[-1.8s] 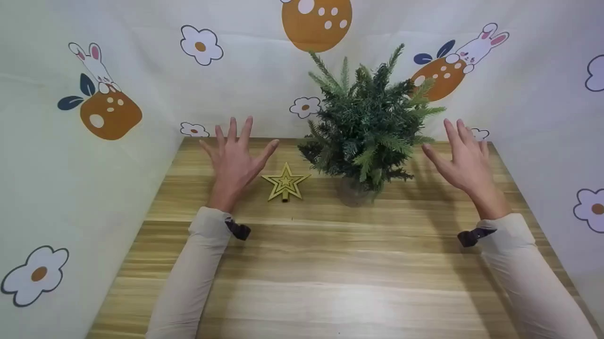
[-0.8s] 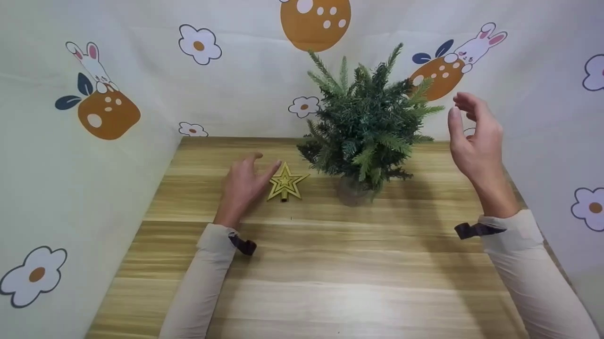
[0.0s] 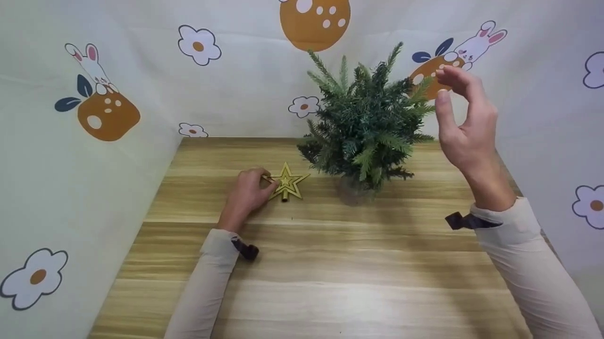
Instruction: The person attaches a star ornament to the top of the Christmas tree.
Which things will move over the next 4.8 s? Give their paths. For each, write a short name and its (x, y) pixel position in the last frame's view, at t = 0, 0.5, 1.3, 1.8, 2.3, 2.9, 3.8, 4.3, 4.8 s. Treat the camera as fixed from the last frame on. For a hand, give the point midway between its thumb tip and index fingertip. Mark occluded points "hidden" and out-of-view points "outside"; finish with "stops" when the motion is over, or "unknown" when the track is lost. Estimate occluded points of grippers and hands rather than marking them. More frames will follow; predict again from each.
gold star tree topper: (286, 182) (289, 181) (289, 181) (287, 184) (284, 184) (282, 178) (269, 139) (268, 117) (263, 98)
left hand: (270, 183) (274, 182) (273, 184) (275, 188) (274, 193) (272, 186) (251, 147) (248, 123) (240, 104)
right hand: (437, 82) (409, 83) (377, 89) (371, 101) stops

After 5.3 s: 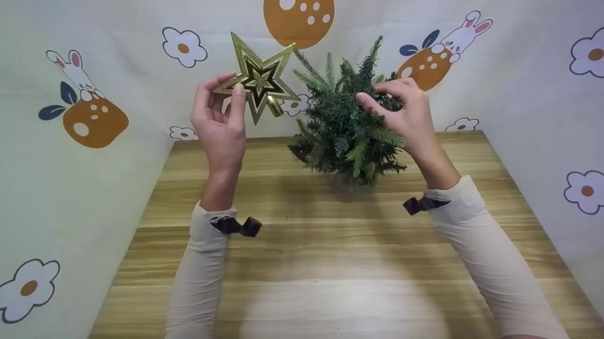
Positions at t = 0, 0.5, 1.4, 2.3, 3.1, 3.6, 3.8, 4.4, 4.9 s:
gold star tree topper: (259, 80) (272, 65) (297, 48) (323, 39) (351, 24) (366, 15) (367, 15) (368, 22) (370, 30)
left hand: (234, 84) (243, 69) (268, 54) (292, 41) (319, 25) (335, 17) (336, 17) (339, 21) (343, 26)

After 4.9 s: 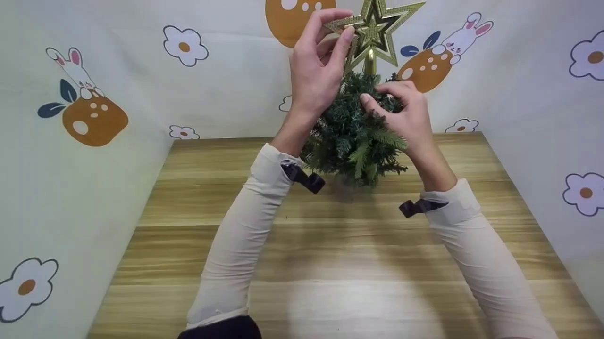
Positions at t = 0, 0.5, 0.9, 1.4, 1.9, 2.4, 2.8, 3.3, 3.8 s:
left hand: (346, 27) (351, 32) (352, 33) (350, 35) (353, 33) (348, 33) (336, 31) (313, 62) (289, 85)
right hand: (363, 97) (363, 97) (363, 97) (363, 98) (361, 98) (360, 97) (361, 97) (367, 93) (379, 92)

